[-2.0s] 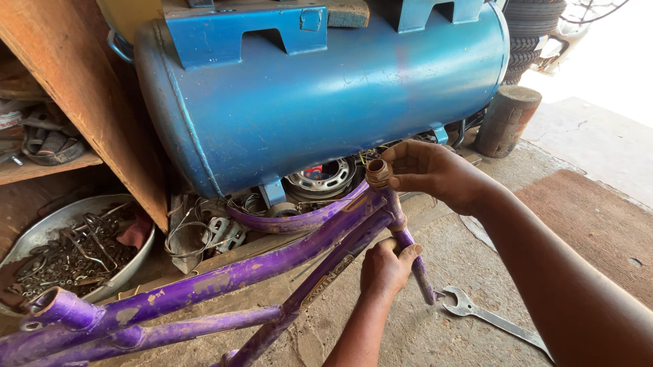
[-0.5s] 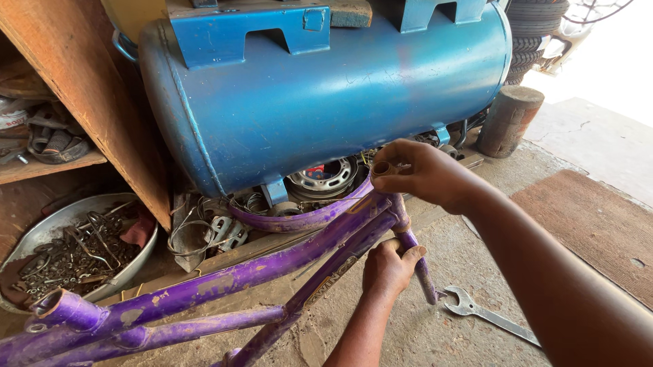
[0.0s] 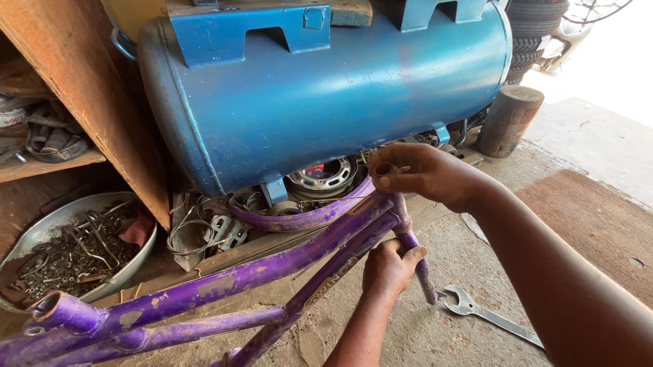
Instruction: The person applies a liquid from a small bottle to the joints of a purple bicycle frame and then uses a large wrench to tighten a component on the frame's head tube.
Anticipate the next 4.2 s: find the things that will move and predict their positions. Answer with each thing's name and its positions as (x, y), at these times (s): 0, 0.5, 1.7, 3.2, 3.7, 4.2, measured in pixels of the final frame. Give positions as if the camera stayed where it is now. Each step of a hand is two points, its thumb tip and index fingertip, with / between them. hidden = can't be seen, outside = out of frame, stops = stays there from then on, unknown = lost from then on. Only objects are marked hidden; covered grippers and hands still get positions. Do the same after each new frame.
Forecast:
left hand: (427, 250)/(410, 255) (427, 250)/(412, 257) (424, 249)/(418, 257) (413, 198)/(388, 182) (408, 198)/(387, 181) (413, 203)/(392, 179)
right hand: (379, 186)/(372, 159) (383, 192)/(374, 158) (386, 204)/(375, 164) (395, 261)/(405, 216) (387, 249)/(395, 231) (388, 249)/(397, 233)

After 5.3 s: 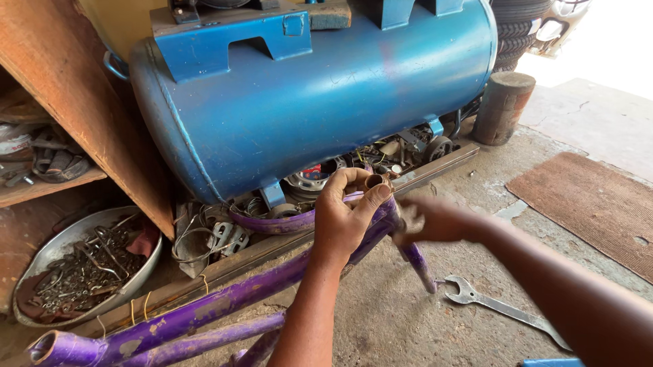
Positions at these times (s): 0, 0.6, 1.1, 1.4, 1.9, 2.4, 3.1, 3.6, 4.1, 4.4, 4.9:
purple bicycle frame: (250, 288) (251, 292) (249, 293) (259, 293) (252, 295) (217, 316) stops
left hand: (390, 189)/(375, 177) (387, 194)/(377, 177) (390, 193)/(373, 183) (390, 193)/(377, 181) (392, 190)/(376, 180) (268, 139)/(251, 137) outside unknown
right hand: (391, 244)/(389, 213) (393, 194)/(382, 175) (389, 197)/(375, 171) (391, 197)/(379, 177) (396, 193)/(382, 174) (342, 81)/(338, 73) (1, 261)/(19, 221) outside outside outside outside

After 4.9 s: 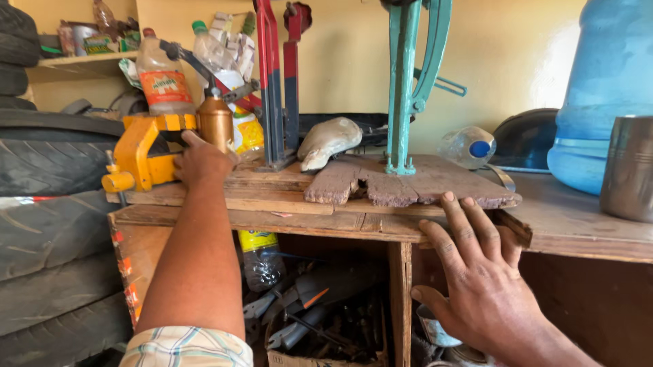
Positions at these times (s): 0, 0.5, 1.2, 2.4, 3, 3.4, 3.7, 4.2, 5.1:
copper-coloured oil bottle: (214, 124) (248, 131) hidden hidden hidden hidden hidden hidden hidden
left hand: (239, 154)/(191, 136) (275, 176)/(226, 157) unknown

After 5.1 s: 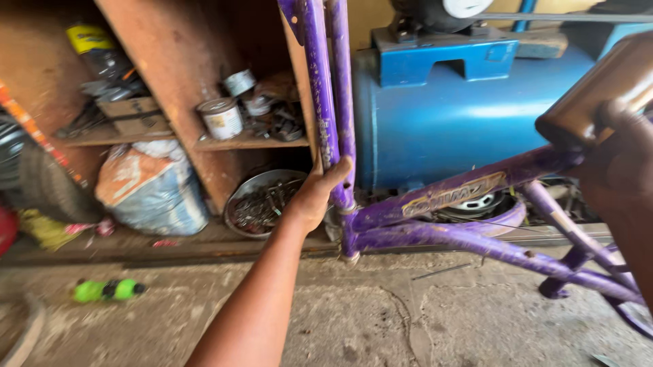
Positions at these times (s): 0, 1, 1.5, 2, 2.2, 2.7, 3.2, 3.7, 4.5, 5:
purple bicycle frame: (469, 242) (522, 249) (518, 247) (512, 246) (511, 246) (504, 242) (503, 243) (502, 244) (502, 243) (497, 240)
copper-coloured oil bottle: (602, 90) (526, 121) (480, 182) (472, 190) (472, 191) (466, 189) (463, 188) (464, 190) (457, 188) (453, 189)
left hand: (349, 163)/(346, 144) (410, 120)/(383, 107) (394, 123)/(395, 126) (403, 122)/(384, 109) (402, 128)/(391, 118) (417, 127)/(377, 113) (409, 128)/(372, 121) (399, 124)/(383, 115) (396, 119)/(383, 114) (409, 116)/(363, 124)
right hand: (613, 108)/(585, 95) (543, 170)/(561, 99) (505, 208)/(488, 147) (503, 216)/(481, 158) (504, 216)/(481, 158) (501, 212)/(473, 156) (502, 211)/(472, 156) (500, 213)/(471, 158) (498, 212)/(465, 155) (490, 212)/(459, 157)

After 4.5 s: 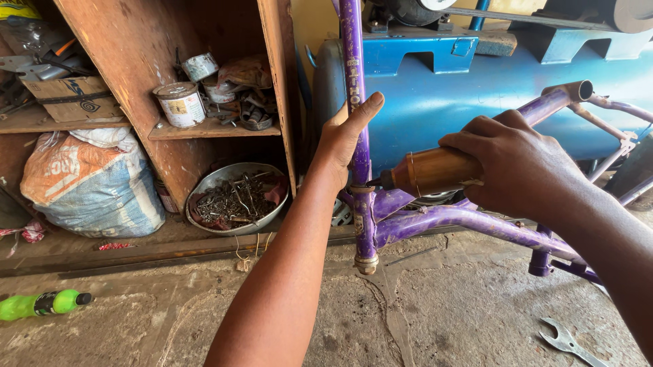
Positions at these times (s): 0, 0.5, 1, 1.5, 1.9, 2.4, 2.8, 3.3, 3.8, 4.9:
copper-coloured oil bottle: (435, 170) (431, 171) (433, 172) (436, 173) (436, 176) (436, 172) (436, 176) (436, 177) (440, 181) (309, 145)
left hand: (380, 100)/(358, 98) (390, 99)/(337, 109) (383, 104)/(351, 110) (367, 105)/(366, 115) (351, 117)/(370, 122) (373, 117)/(376, 119) (363, 120)/(376, 115) (364, 120)/(373, 117) (372, 120)/(352, 104) (338, 149)/(328, 152)
right hand: (472, 192)/(442, 138) (465, 192)/(437, 140) (467, 193)/(442, 143) (472, 194)/(443, 142) (467, 193)/(440, 144) (469, 192)/(446, 144) (470, 193)/(444, 147) (472, 195)/(443, 148) (475, 199)/(451, 151) (333, 197)/(315, 131)

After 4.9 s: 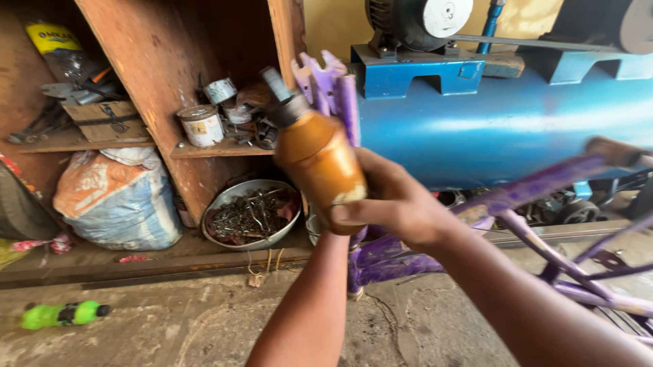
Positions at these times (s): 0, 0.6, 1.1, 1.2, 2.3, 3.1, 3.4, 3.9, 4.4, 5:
purple bicycle frame: (480, 250) (500, 258) (511, 243) (503, 244) (465, 242) (470, 242) (471, 242) (465, 242) (471, 239) (465, 241)
copper-coloured oil bottle: (319, 166) (424, 72) (533, 108) (519, 136) (441, 207) (448, 205) (452, 203) (437, 205) (442, 198) (432, 204)
left hand: (347, 168)/(338, 170) (394, 142)/(383, 153) (377, 118)/(367, 129) (368, 122)/(360, 131) (356, 139)/(352, 148) stops
right hand: (341, 214)/(325, 153) (428, 102)/(416, 45) (551, 166)/(559, 96) (550, 183)/(547, 121) (475, 228)/(448, 184) (480, 220)/(456, 182) (485, 217)/(460, 179) (466, 215)/(435, 179) (477, 205)/(439, 173) (459, 206)/(425, 177)

